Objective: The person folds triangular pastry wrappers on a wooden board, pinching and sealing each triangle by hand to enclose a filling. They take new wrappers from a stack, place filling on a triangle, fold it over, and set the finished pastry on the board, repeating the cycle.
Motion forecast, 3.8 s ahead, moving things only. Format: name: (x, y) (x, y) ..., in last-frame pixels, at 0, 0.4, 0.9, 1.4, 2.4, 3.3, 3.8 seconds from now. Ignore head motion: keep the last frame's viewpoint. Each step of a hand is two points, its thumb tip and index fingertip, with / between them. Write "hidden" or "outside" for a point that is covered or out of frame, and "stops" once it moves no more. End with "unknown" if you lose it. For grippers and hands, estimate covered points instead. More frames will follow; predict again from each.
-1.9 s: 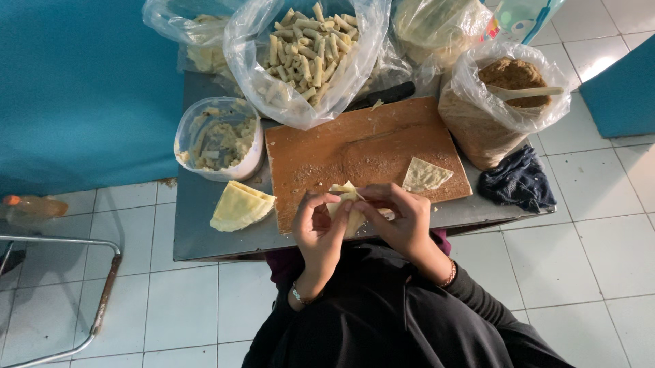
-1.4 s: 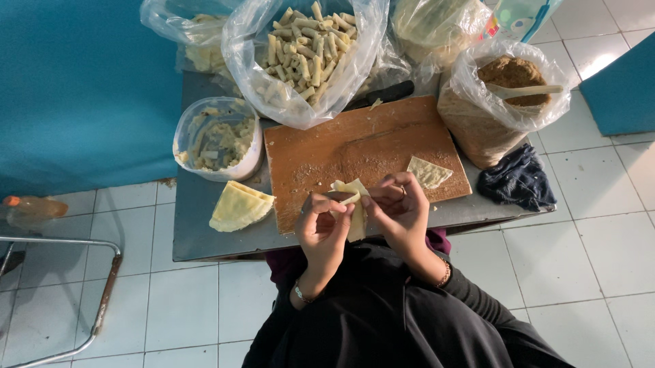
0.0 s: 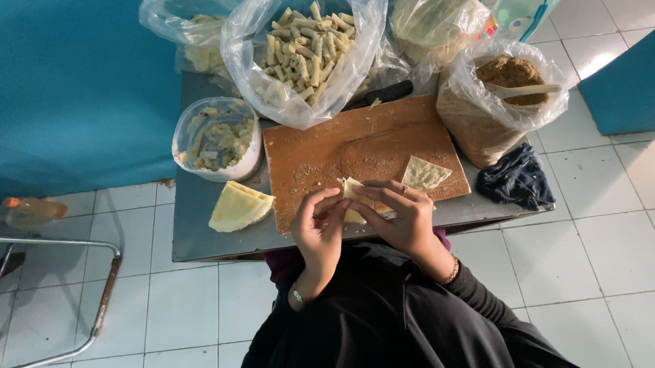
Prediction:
left hand: (344, 203)/(336, 190) (347, 209)/(355, 190) (357, 215)/(368, 197) (346, 208)/(336, 190) (332, 198)/(319, 191) (354, 207)/(341, 189) (353, 209)/(338, 189)
right hand: (357, 204)/(359, 188) (359, 202)/(361, 190) (367, 200)/(372, 193) (371, 195)/(373, 191) (368, 210)/(365, 202) (364, 200)/(362, 191) (389, 175)/(386, 170)

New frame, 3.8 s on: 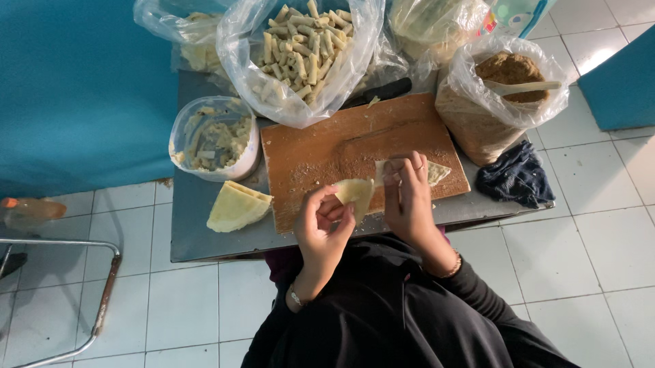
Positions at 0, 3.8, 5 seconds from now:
triangular pastry wrapper: (354, 196) (276, 188) (350, 223)
left hand: (352, 208)/(337, 187) (294, 189)/(277, 175) (353, 227)/(350, 228)
right hand: (388, 173)/(386, 169) (228, 25)/(205, 3) (377, 231)/(384, 236)

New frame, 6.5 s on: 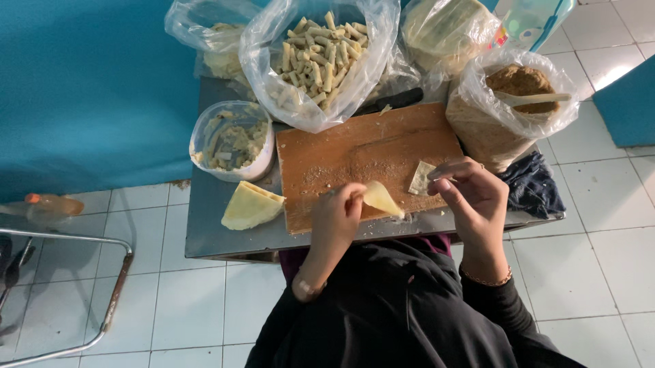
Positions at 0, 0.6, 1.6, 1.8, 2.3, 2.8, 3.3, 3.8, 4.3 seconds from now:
triangular pastry wrapper: (381, 199) (371, 194) (374, 187) stops
thin bunch of yellow pastry wrappers: hidden hidden hidden (255, 200) (258, 199) (352, 195) (354, 200) (361, 205) (363, 194)
left hand: (361, 196)/(363, 186) (355, 204)/(363, 199) (246, 211)/(228, 203) (247, 212)/(227, 203) (251, 210)/(236, 210) (353, 209)/(344, 191) (358, 218)/(345, 212) (359, 216)/(344, 207) (364, 222)/(355, 213)
right hand: (440, 182)/(438, 178) (431, 185)/(430, 180) (449, 150)/(514, 107) (312, 145)/(273, 108) (360, 222)/(345, 208) (355, 224)/(361, 203) (366, 219)/(368, 201) (377, 205)/(376, 200) (369, 216)/(374, 202)

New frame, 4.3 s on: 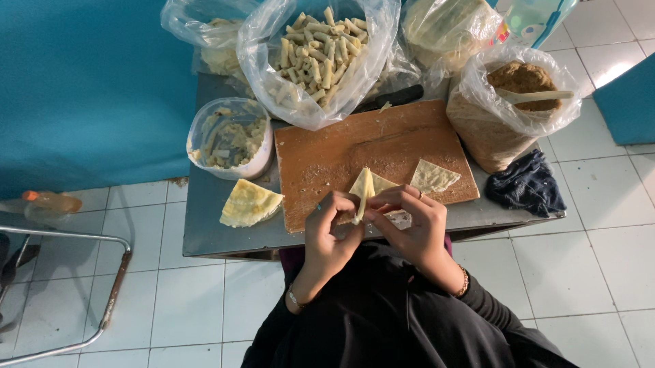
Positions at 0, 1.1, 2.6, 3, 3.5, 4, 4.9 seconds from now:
triangular pastry wrapper: hidden hidden (396, 158) (400, 125) (398, 147) stops
triangular pastry wrapper: hidden (391, 160) hidden hidden hidden (320, 195) (320, 195)
thin bunch of yellow pastry wrappers: (362, 192) (296, 194) (343, 197) (337, 186) (355, 187) (362, 188) (362, 189)
left hand: (364, 221)/(355, 212) (274, 199)/(268, 204) (328, 203)/(310, 203) (324, 197)/(310, 193) (348, 200)/(338, 195) (370, 215)/(354, 197) (367, 215)/(354, 202)
right hand: (368, 214)/(374, 200) (393, 172)/(392, 167) (417, 150)/(407, 151) (407, 142)/(408, 135) (378, 207)/(379, 190) (372, 212)/(372, 200) (373, 207)/(371, 202)

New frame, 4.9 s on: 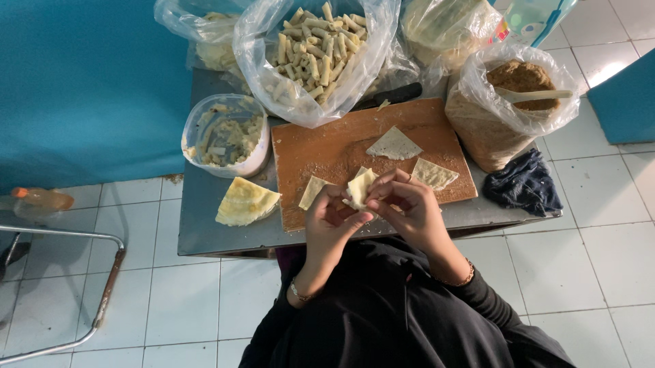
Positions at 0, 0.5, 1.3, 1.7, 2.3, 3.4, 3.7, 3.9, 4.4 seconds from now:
triangular pastry wrapper: hidden (373, 180) (405, 96) (329, 143) hidden (337, 142) stops
thin bunch of yellow pastry wrappers: (359, 188) (354, 193) (286, 193) (259, 204) (250, 200) stops
left hand: (364, 213)/(351, 200) (354, 204)/(343, 203) (275, 201)/(271, 188) (247, 211)/(247, 210) (244, 205)/(239, 201) (256, 170)/(173, 138) (256, 169)/(173, 139) stops
right hand: (370, 206)/(368, 201) (394, 171)/(383, 172) (419, 102)/(415, 94) (335, 158)/(338, 154) (281, 143)/(263, 135) (259, 138)/(239, 110) (257, 141)/(238, 110) (255, 141)/(240, 110) (248, 128)/(240, 105)

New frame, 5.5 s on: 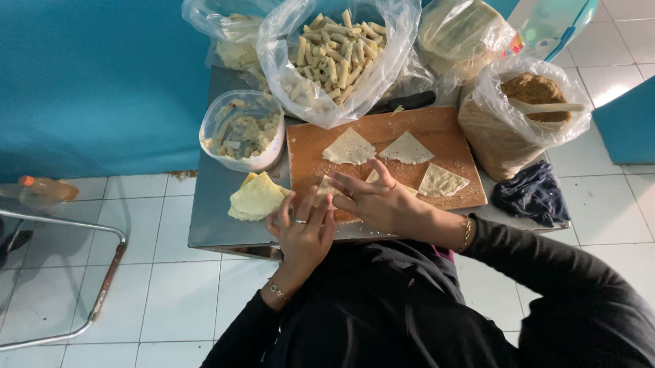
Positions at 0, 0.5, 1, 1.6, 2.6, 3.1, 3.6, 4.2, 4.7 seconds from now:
left hand: (329, 213)/(326, 197) (328, 213)/(329, 198) (328, 211)/(327, 195) (371, 222)/(369, 198) (376, 214)/(374, 191) (388, 212)/(380, 191) (440, 218)/(433, 188) (436, 214)/(434, 185) (430, 217)/(427, 192)
right hand: (353, 206)/(334, 191) (353, 201)/(328, 180) (351, 192)/(336, 179) (412, 191)/(396, 179) (381, 207)/(374, 180) (452, 178)/(449, 166) (448, 196)/(441, 171) (455, 190)/(440, 166) (426, 209)/(429, 178)

